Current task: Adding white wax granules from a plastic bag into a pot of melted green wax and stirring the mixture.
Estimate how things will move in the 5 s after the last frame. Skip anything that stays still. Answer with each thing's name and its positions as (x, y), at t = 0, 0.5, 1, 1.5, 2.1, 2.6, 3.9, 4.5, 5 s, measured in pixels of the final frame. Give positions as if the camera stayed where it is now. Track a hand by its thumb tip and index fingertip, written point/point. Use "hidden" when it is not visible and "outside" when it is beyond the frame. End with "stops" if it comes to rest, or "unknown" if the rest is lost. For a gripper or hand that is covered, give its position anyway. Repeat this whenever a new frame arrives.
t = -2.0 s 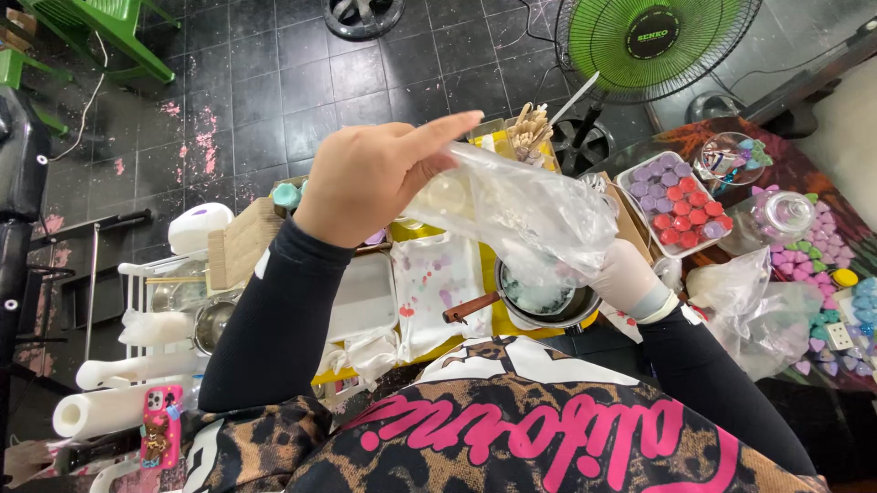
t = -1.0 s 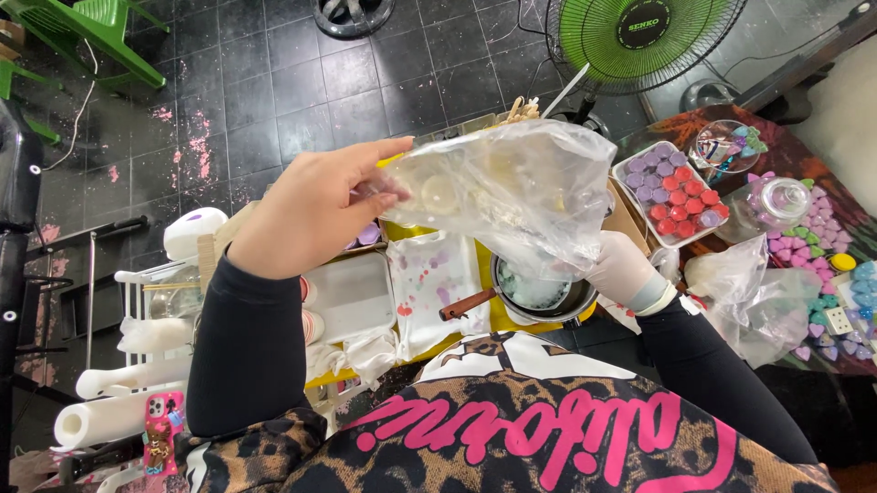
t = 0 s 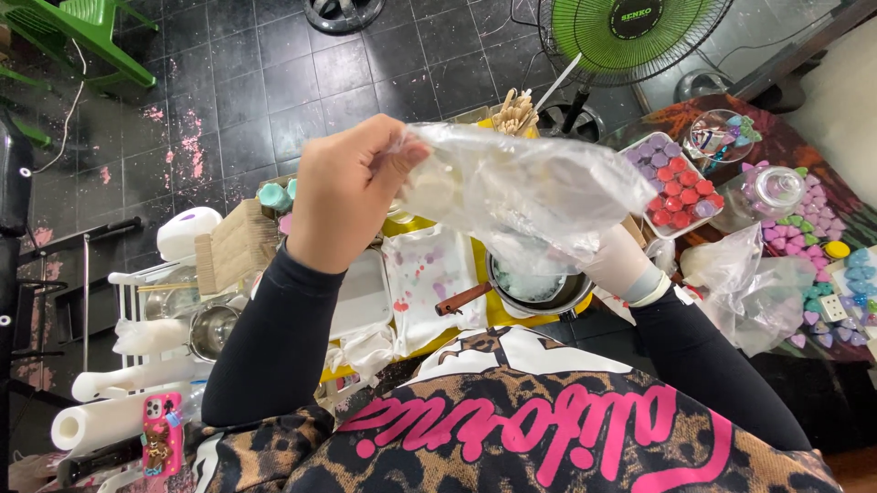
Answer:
clear plastic wax bag: (523, 189) (526, 206) (529, 205) (542, 181) (539, 160) (530, 155) (512, 148) (512, 153) (517, 146)
left hand: (426, 148)/(411, 152) (421, 154)/(413, 146) (468, 172)/(437, 133) (479, 156)/(462, 148) (468, 151)/(475, 108) (456, 143)/(452, 152) (442, 150)/(449, 150) (445, 148)/(449, 154) (449, 142)/(454, 146)
right hand: (555, 252)/(552, 226) (554, 252)/(566, 197) (554, 258)/(558, 208) (553, 255)/(556, 219) (552, 261)/(556, 251) (558, 260)/(550, 241) (570, 238)/(562, 220) (572, 242)/(574, 209) (579, 242)/(572, 216)

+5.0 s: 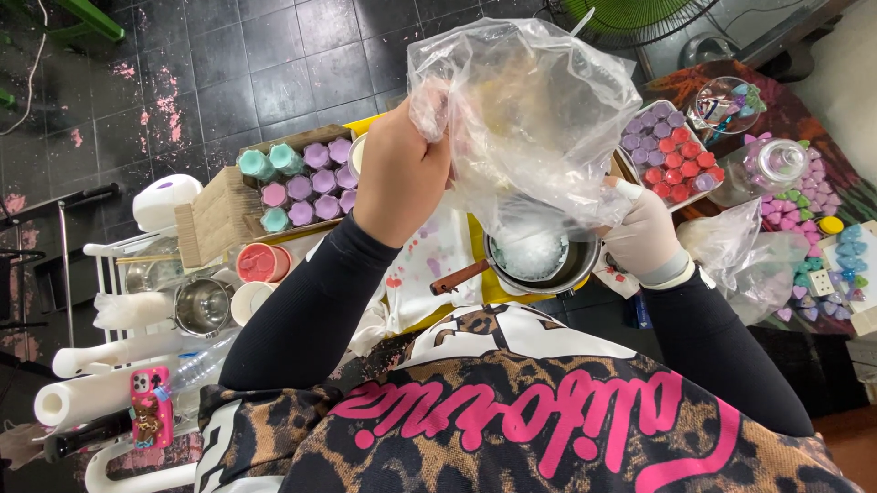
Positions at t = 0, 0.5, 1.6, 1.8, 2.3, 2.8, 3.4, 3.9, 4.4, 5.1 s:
clear plastic wax bag: (523, 118) (527, 117) (551, 102) (545, 122) (507, 119) (506, 130) (520, 122) (527, 95) (498, 90) (488, 192)
left hand: (449, 115)/(454, 119) (448, 117)/(456, 116) (462, 159)/(417, 83) (502, 242)/(501, 198) (503, 222)/(507, 212) (507, 231)/(507, 213) (503, 227)/(503, 212) (521, 220)/(516, 186) (498, 158)/(492, 132) (464, 242)/(477, 208)
right hand: (585, 223)/(579, 194) (591, 222)/(573, 195) (572, 217)/(557, 194) (567, 213)/(552, 192) (558, 208)/(544, 195) (559, 207)/(553, 192) (555, 207)/(543, 197) (550, 202)/(552, 189) (588, 186)/(560, 156) (516, 240)/(505, 199)

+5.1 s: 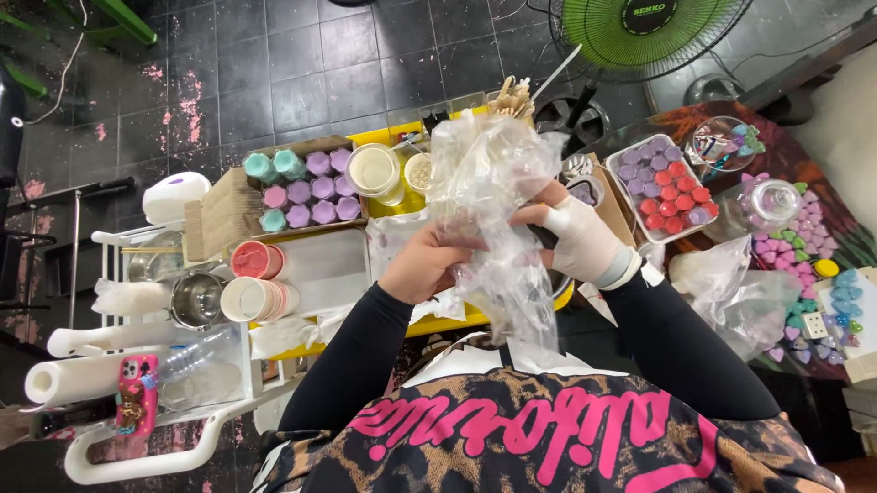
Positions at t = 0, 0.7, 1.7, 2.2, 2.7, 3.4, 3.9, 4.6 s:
clear plastic wax bag: (496, 212) (504, 253) (428, 275) (430, 276) (442, 282) (453, 309) (486, 316) (469, 312)
small saucepan with wooden handle: (530, 263) (530, 263) (530, 263) (530, 263) (530, 263) (530, 263) (615, 230) (617, 231)
left hand: (469, 258)/(484, 227) (471, 254)/(463, 206) (417, 261)/(414, 235) (418, 265)/(417, 237) (421, 261)/(423, 243) (462, 265)/(474, 272) (527, 272)/(525, 273) (514, 254)/(510, 271)
right hand: (519, 261)/(512, 221) (501, 291)/(483, 257) (580, 270)/(583, 265) (623, 250)/(631, 243) (615, 245)/(633, 251) (646, 263)/(648, 265) (598, 298)/(612, 287) (585, 296)/(597, 285)

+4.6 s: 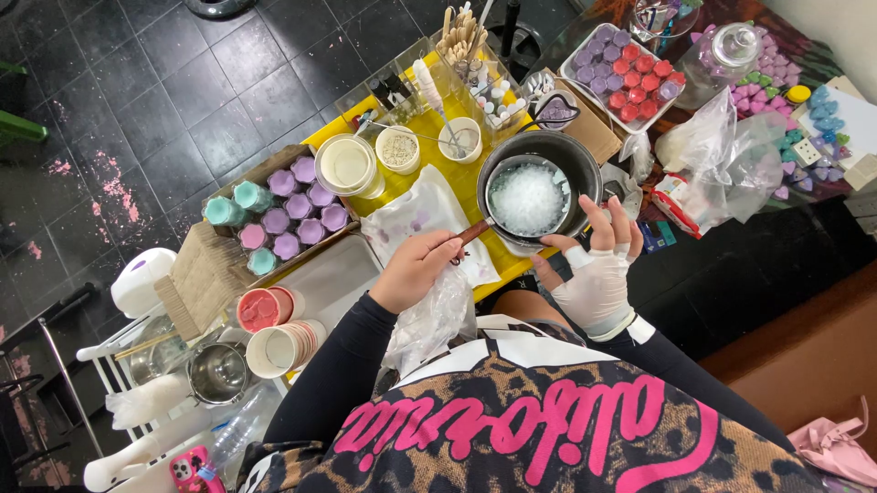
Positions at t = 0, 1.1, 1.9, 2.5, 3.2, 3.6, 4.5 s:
clear plastic wax bag: (433, 318) (431, 311) (434, 311) (428, 313) (424, 322) (421, 324) (421, 336)
small saucepan with wooden handle: (528, 199) (526, 181) (528, 186) (531, 182) (525, 177) (517, 180) (516, 190)
left hand: (454, 244)/(459, 260) (449, 231)/(457, 248) (452, 236)/(460, 251) (444, 232)/(453, 251) (437, 234)/(445, 255) (431, 236)/(442, 255) (434, 245)/(446, 262)
right hand: (538, 257)/(546, 242) (519, 246)/(528, 239) (541, 192)/(561, 165) (555, 231)/(550, 213) (535, 232)/(528, 222) (549, 243)/(538, 230) (531, 187)/(543, 164)

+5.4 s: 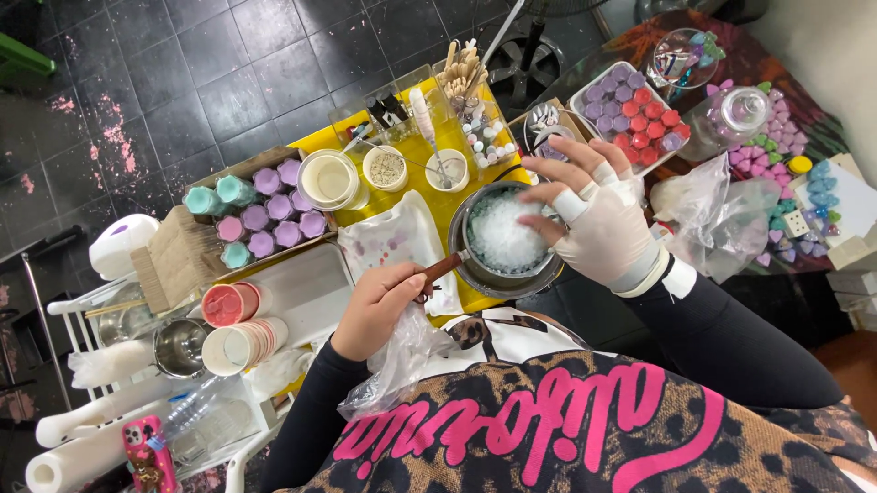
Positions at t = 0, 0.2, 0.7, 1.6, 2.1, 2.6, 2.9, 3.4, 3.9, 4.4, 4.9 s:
clear plastic wax bag: (400, 359) (402, 361) (396, 360) (404, 334) (397, 323) (370, 330) (358, 335) (357, 331) (365, 328) (398, 311) (448, 286)
left hand: (418, 279)/(425, 295) (417, 282)/(426, 296) (413, 282)/(422, 297) (423, 267)/(430, 280) (425, 260)/(431, 275) (381, 257)/(400, 260) (363, 258)/(383, 258) (355, 249)/(375, 249) (355, 247)/(375, 246) (367, 244)/(371, 232) (406, 251)/(413, 239)
right hand: (522, 234)/(527, 205) (520, 234)/(529, 208) (516, 238)/(524, 210) (543, 219)/(546, 215) (519, 237)/(528, 220) (520, 228)/(525, 216) (525, 212)/(531, 194) (524, 207)/(538, 207) (570, 184)/(551, 204) (560, 202)/(528, 217) (458, 284)/(439, 261)

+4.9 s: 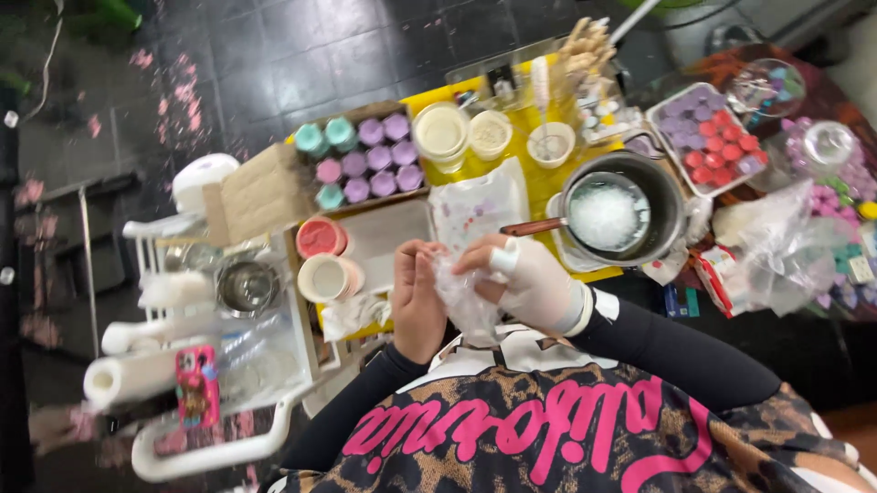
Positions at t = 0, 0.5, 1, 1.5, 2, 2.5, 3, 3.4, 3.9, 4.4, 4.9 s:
clear plastic wax bag: (463, 294) (455, 278) (423, 254) hidden hidden hidden hidden hidden hidden hidden hidden
crumpled white tissue: (373, 310) (373, 310) (373, 310) (373, 310) (591, 194) (514, 213) (508, 246) (502, 272) (424, 306) (416, 295) (416, 295)
left hand: (421, 260)/(427, 249) (449, 291)/(451, 271) (426, 263)/(422, 250) (448, 237)/(433, 234) (505, 276)/(508, 269) (514, 229)/(516, 210) (495, 258)/(492, 258) (492, 285)/(485, 277) (429, 323)/(425, 314) (359, 288)/(357, 292) (404, 303)/(401, 313)
right hand: (474, 292)/(455, 270) (464, 286)/(441, 270) (574, 252)/(563, 230) (720, 250)/(717, 235) (604, 216)/(603, 202) (527, 220)/(525, 222) (518, 266)/(509, 250) (601, 271)/(602, 265) (686, 252)/(677, 251) (584, 130)/(565, 120) (576, 129)/(571, 118)

